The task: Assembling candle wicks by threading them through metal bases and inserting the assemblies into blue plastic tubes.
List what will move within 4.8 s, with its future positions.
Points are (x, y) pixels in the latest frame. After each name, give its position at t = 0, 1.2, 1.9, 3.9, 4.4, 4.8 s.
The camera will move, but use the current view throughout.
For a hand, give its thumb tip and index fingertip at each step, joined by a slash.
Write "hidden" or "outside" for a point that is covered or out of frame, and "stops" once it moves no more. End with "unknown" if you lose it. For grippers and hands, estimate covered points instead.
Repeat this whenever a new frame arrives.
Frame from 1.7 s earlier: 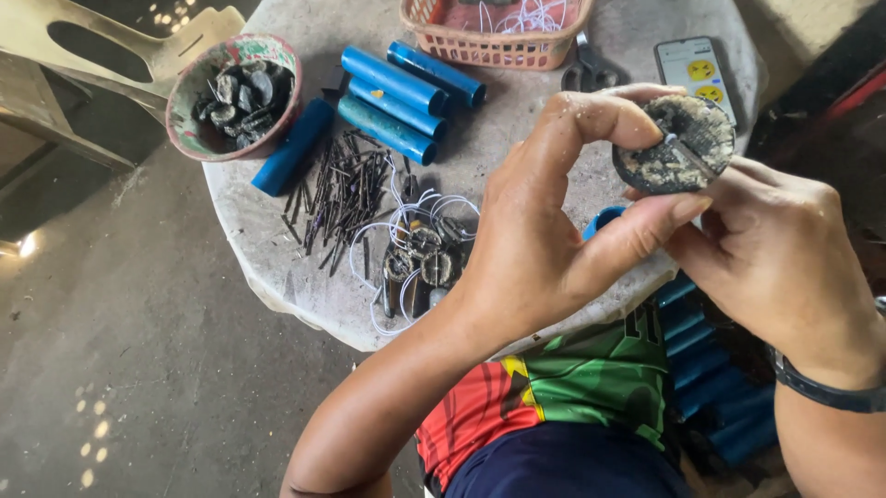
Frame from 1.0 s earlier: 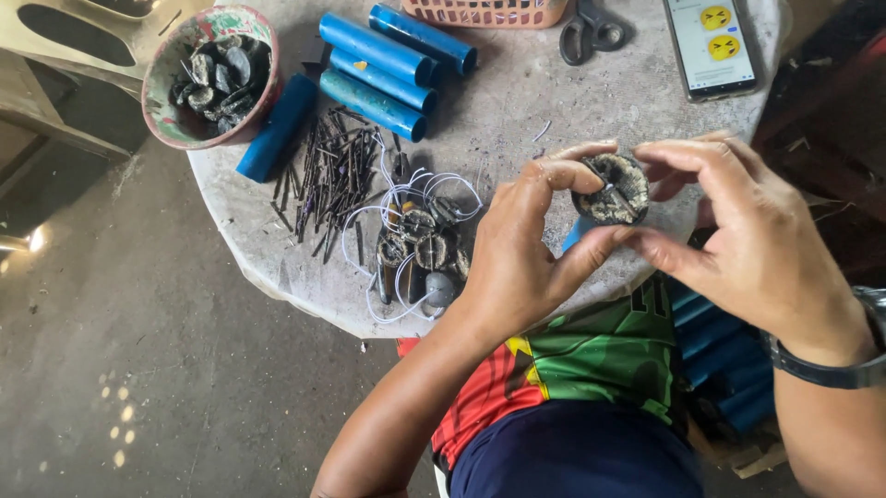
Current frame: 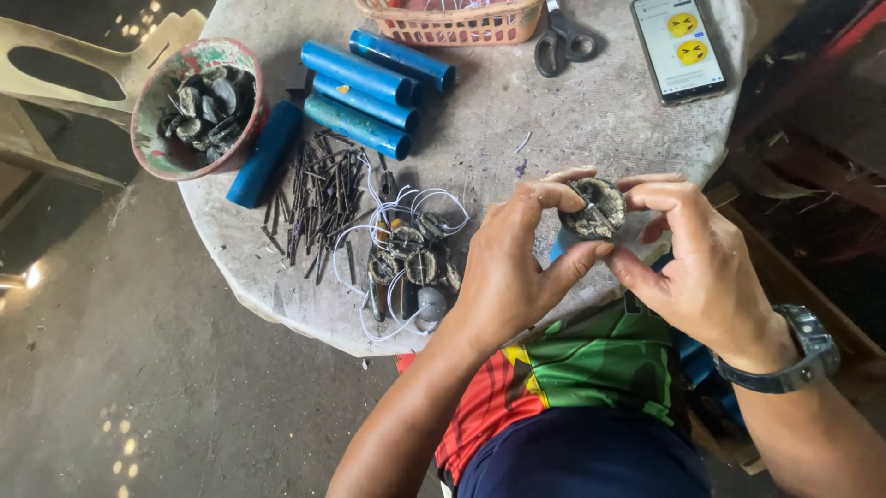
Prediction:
blue plastic tube: (568, 241) (747, 163) (752, 200) hidden hidden hidden
round metal base with white wick: (592, 209) (786, 90) hidden hidden hidden hidden
left hand: (607, 250)/(575, 208) (505, 276)/(479, 234) (637, 301)/(630, 283) (286, 287)/(284, 281) (300, 229)/(305, 232) (295, 226)/(295, 224)
right hand: (607, 250)/(635, 203) (815, 114)/(764, 102) (881, 179)/(861, 129) unknown

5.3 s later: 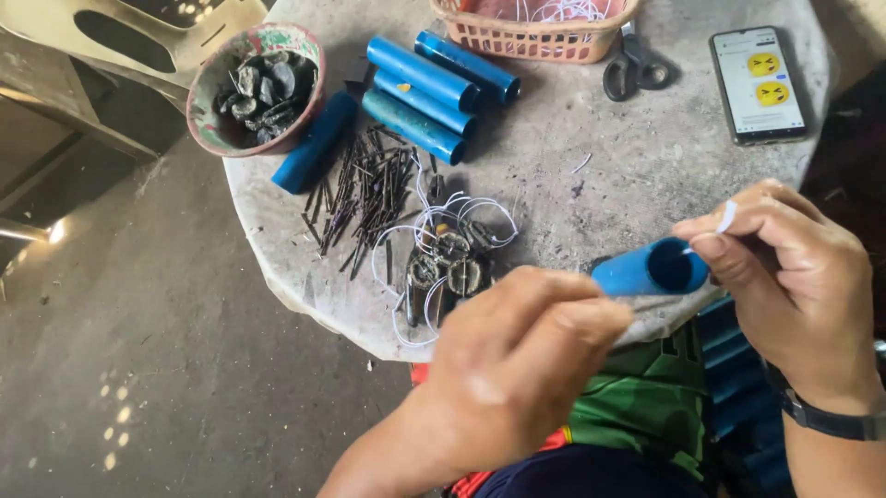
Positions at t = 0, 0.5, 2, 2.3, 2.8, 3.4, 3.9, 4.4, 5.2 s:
blue plastic tube: (648, 271) (663, 262) (668, 260) (645, 261) (659, 254) (649, 259) (640, 250) (659, 275) (669, 284)
round metal base with white wick: (598, 268) hidden hidden hidden hidden hidden (627, 244) (638, 246) (646, 242)
thin dark stick: hidden (664, 263) (654, 262) (644, 260) (648, 264) (651, 260) (639, 278) (672, 283) (697, 302)
left hand: (608, 326)/(625, 314) (637, 276)/(631, 270) (632, 260)/(625, 273) (626, 253)/(603, 279) (620, 278)/(638, 304) (626, 280)/(584, 310) (635, 286)/(590, 315) (649, 317)/(613, 348) (678, 342)/(631, 369)
right hand: (694, 230)/(700, 245) (703, 221)/(704, 243) (678, 244)/(659, 238) (667, 274)/(663, 241) (671, 277)/(721, 192) (694, 257)/(690, 244) (664, 268)/(653, 262) (652, 311)/(685, 259) (676, 351)/(712, 285)

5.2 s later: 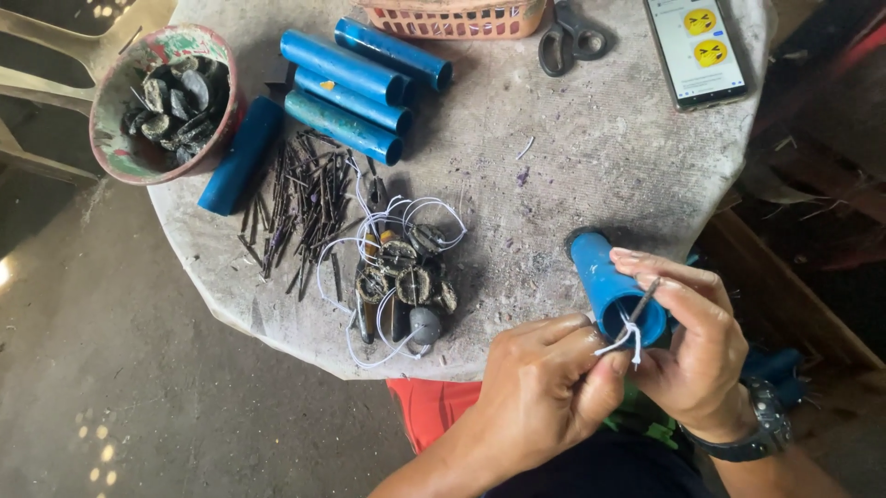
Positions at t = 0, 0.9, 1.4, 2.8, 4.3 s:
blue plastic tube: (612, 286) (620, 250) hidden hidden (609, 240)
round metal base with white wick: (584, 243) (582, 297) (586, 276) (571, 262) (511, 257)
left hand: (621, 356)/(580, 383) (595, 330)/(555, 267) (603, 316)/(570, 231) (520, 268)/(536, 237) (515, 309)/(475, 228)
right hand: (623, 360)/(656, 284) (653, 229)/(612, 240) (658, 333)/(641, 236) (567, 309)/(562, 225) (524, 296)/(516, 207)

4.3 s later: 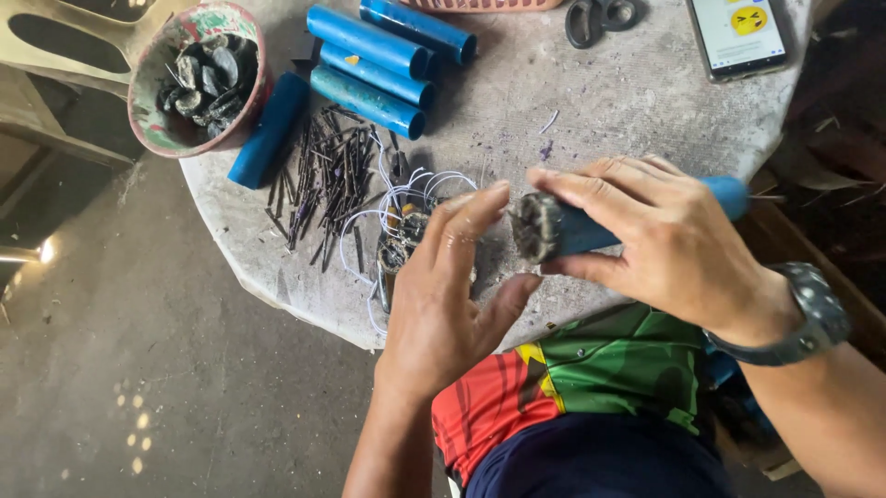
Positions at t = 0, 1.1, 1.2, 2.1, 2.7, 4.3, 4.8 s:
blue plastic tube: (634, 216) (680, 255) (711, 255) (817, 319) (802, 360) hidden hidden
round metal base with white wick: (534, 227) (576, 251) (656, 228) (801, 307) hidden hidden hidden
left hand: (537, 275)/(500, 192) (522, 316)/(487, 226) (493, 317)/(456, 237) (617, 314)/(597, 271) (620, 309)/(596, 270) (254, 237)/(234, 231) (252, 183)/(237, 176)
right hand: (546, 267)/(541, 176) (593, 293)/(585, 210) (666, 277)/(667, 200) (802, 325)/(811, 290) (687, 349)/(677, 326) unknown

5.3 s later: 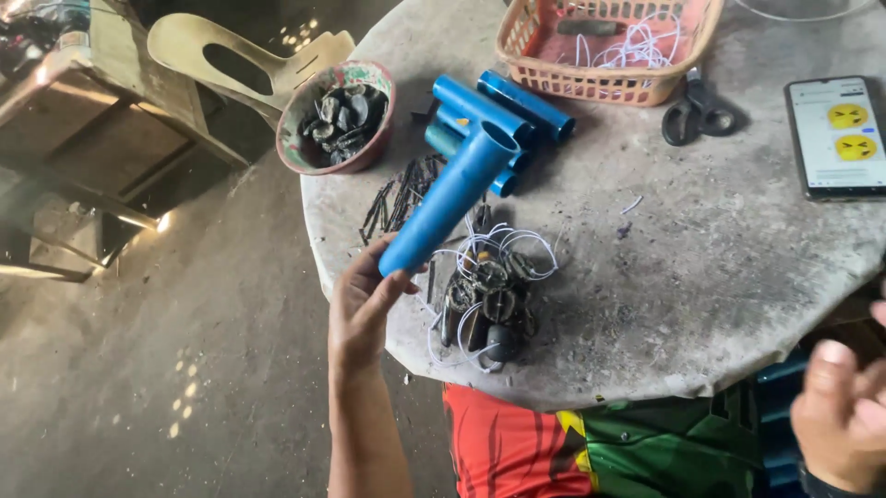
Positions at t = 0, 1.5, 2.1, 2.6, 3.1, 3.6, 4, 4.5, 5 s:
blue plastic tube: (448, 198) (651, 310) stops
round metal base with white wick: (501, 342) hidden (497, 366) (600, 374) (605, 375) (717, 310) (736, 264) (685, 252) (654, 270)
left hand: (402, 276)/(403, 234) (528, 368)/(491, 337) (487, 444)/(522, 329) (594, 406)/(582, 323) (630, 429)/(601, 338) (736, 488)/(715, 320) (730, 413)/(702, 257) (710, 301)/(679, 195) (663, 323)/(658, 223)

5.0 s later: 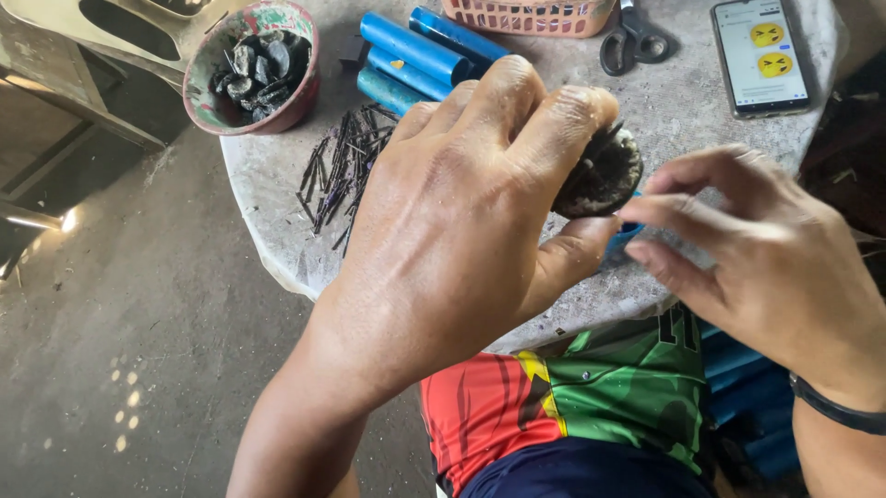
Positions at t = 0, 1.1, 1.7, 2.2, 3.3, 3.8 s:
blue plastic tube: (622, 235) (622, 235) (610, 240) (658, 210) (730, 184) (672, 203)
round metal base with white wick: (598, 173) (619, 200) (621, 204) (744, 124) (792, 92) (699, 137)
left hand: (611, 231)/(599, 117) (623, 241)/(641, 162) (628, 245)/(642, 168) (620, 247)/(604, 168) (697, 284)/(679, 262) (669, 213)/(653, 222)
right hand: (636, 242)/(638, 210) (657, 247)/(685, 185) (607, 254)/(660, 176) (699, 187)/(748, 127) (818, 134)/(745, 120) (723, 164)/(678, 154)

